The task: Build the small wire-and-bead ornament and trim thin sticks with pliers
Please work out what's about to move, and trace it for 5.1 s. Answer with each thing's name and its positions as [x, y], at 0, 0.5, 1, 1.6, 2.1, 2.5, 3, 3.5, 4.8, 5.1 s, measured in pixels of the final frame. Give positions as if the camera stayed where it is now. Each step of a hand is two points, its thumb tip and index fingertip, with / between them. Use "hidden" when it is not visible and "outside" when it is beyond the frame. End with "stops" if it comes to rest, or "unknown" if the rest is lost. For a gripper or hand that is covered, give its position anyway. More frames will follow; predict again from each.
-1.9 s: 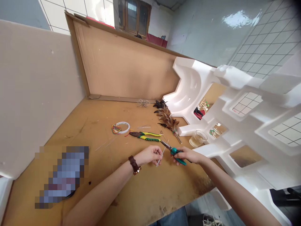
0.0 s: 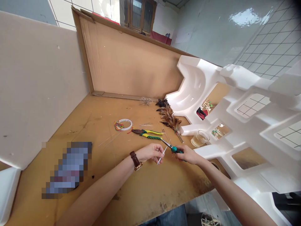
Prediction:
short thin white sticks: [162, 155] [162, 158] [160, 149] [148, 124] [147, 124] hidden hidden hidden hidden hidden
short thin stick piece: hidden hidden hidden hidden hidden hidden [149, 120] [146, 116] [158, 142] [152, 146]
left hand: [166, 156]/[163, 155] [166, 159]/[162, 157] [164, 150]/[160, 149] [147, 122]/[148, 123] [145, 126]/[145, 124] [147, 124]/[146, 122] [147, 122]/[146, 120] [147, 121]/[148, 121] [162, 149]/[161, 150] [153, 151]/[153, 150]
right hand: [177, 156]/[175, 156] [177, 152]/[177, 152] [169, 158]/[169, 151] [169, 158]/[168, 149] [169, 158]/[168, 149] [169, 158]/[168, 148] [169, 158]/[168, 148] [169, 157]/[167, 148] [160, 141]/[158, 140] [153, 147]/[151, 148]

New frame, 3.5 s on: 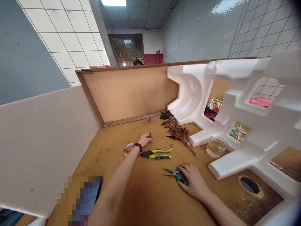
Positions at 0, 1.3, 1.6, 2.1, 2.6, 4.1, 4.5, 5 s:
short thin stick piece: [150, 135] [162, 165] [157, 171] [156, 174] [161, 173] [163, 170] [164, 155] [152, 145]
left hand: [152, 140]/[153, 139] [169, 171]/[169, 173] [160, 177]/[160, 175] [153, 175]/[156, 172] [156, 178]/[160, 179] [128, 157]/[126, 160] [126, 159]/[126, 161] [128, 159]/[129, 159]
right hand: [180, 180]/[177, 169] [162, 164]/[161, 162] [157, 172]/[156, 174] [159, 175]/[160, 181] [160, 174]/[158, 177] [163, 168]/[161, 168] [166, 156]/[164, 156] [157, 144]/[157, 144]

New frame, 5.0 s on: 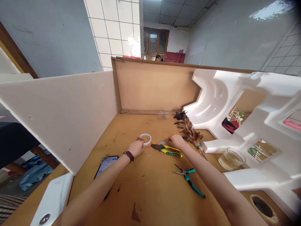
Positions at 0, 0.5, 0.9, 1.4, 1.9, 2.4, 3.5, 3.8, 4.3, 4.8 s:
teal-handled needle-nose pliers: [187, 175] [187, 175] [187, 175] [187, 175] [187, 175] [187, 175] [188, 177] [194, 174] [188, 174] [186, 175]
long thin white stick: hidden hidden [154, 129] [153, 128] [162, 137] [165, 155] [164, 137] [168, 137] [179, 149] [180, 161]
left hand: [142, 147]/[142, 147] [142, 146]/[142, 148] [145, 141]/[145, 143] [157, 144]/[155, 144] [163, 151]/[163, 151] [165, 158]/[167, 157] [166, 161]/[165, 160] [168, 163]/[167, 162] [172, 174]/[172, 172] [175, 180]/[175, 177]
right hand: [171, 141]/[170, 141] [168, 141]/[168, 140] [172, 141]/[170, 141] [165, 151]/[163, 148] [165, 163]/[163, 163] [167, 161]/[163, 159] [195, 193]/[188, 170] [198, 182]/[196, 175] [192, 182]/[186, 180] [191, 183]/[184, 180]

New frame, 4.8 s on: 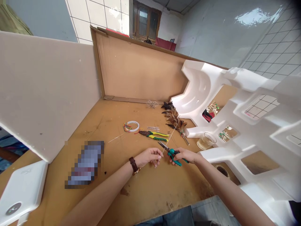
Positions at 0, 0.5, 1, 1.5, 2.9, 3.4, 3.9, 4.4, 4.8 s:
teal-handled needle-nose pliers: [172, 153] [171, 153] [171, 154] [172, 154] [172, 153] [171, 153] [171, 154] [172, 157] [168, 164]
long thin white stick: [167, 143] [168, 142] [167, 143] [168, 144] [168, 144] [168, 145] [168, 145] [156, 149] [163, 143]
left hand: [162, 158]/[162, 156] [162, 158]/[162, 157] [162, 159]/[161, 157] [162, 159]/[162, 158] [162, 159]/[161, 158] [162, 159]/[161, 158] [162, 160]/[161, 159] [160, 150]/[158, 150] [163, 151]/[160, 151]
right hand: [175, 160]/[170, 158] [175, 160]/[170, 159] [174, 161]/[170, 159] [176, 160]/[170, 159] [175, 160]/[172, 160] [175, 160]/[173, 161] [175, 161]/[173, 161] [175, 163]/[175, 161] [173, 170]/[173, 168]

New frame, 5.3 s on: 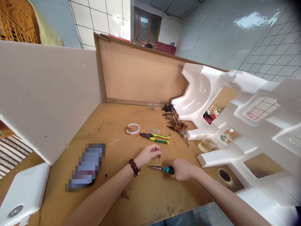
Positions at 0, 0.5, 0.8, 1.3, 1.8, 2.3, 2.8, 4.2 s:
teal-handled needle-nose pliers: [168, 169] [170, 170] [173, 167] [178, 155] [174, 156] [174, 156] [173, 157] [174, 162]
long thin white stick: [159, 151] [150, 136] [147, 131] [163, 143] [167, 148] [166, 152] [166, 153] [159, 153]
left hand: [161, 151]/[159, 151] [153, 146]/[153, 147] [153, 144]/[151, 144] [162, 158]/[161, 156] [164, 161]/[164, 160] [165, 163]/[165, 162] [164, 163]/[164, 162] [163, 150]/[161, 150]
right hand: [173, 177]/[171, 174] [176, 177]/[170, 169] [179, 176]/[174, 170] [179, 163]/[175, 160] [176, 163]/[173, 162] [177, 163]/[173, 162] [176, 164]/[173, 163] [178, 168]/[179, 167]

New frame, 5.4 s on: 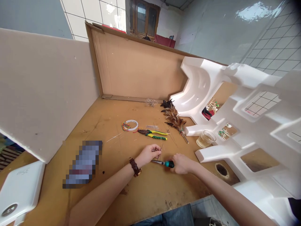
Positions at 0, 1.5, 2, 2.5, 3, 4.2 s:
teal-handled needle-nose pliers: [168, 164] [175, 148] [173, 151] [175, 151] stops
long thin white stick: [160, 153] [159, 147] [162, 148] [164, 151] [165, 154] [162, 159]
left hand: [163, 152]/[160, 151] [160, 152]/[159, 150] [162, 152]/[161, 151] [165, 157]/[164, 155] [166, 159]/[165, 158] [164, 161]/[164, 160]
right hand: [172, 171]/[172, 169] [174, 154]/[170, 147] [175, 159]/[168, 154] [178, 159]/[173, 157] [177, 160]/[173, 159] [177, 161]/[174, 161]

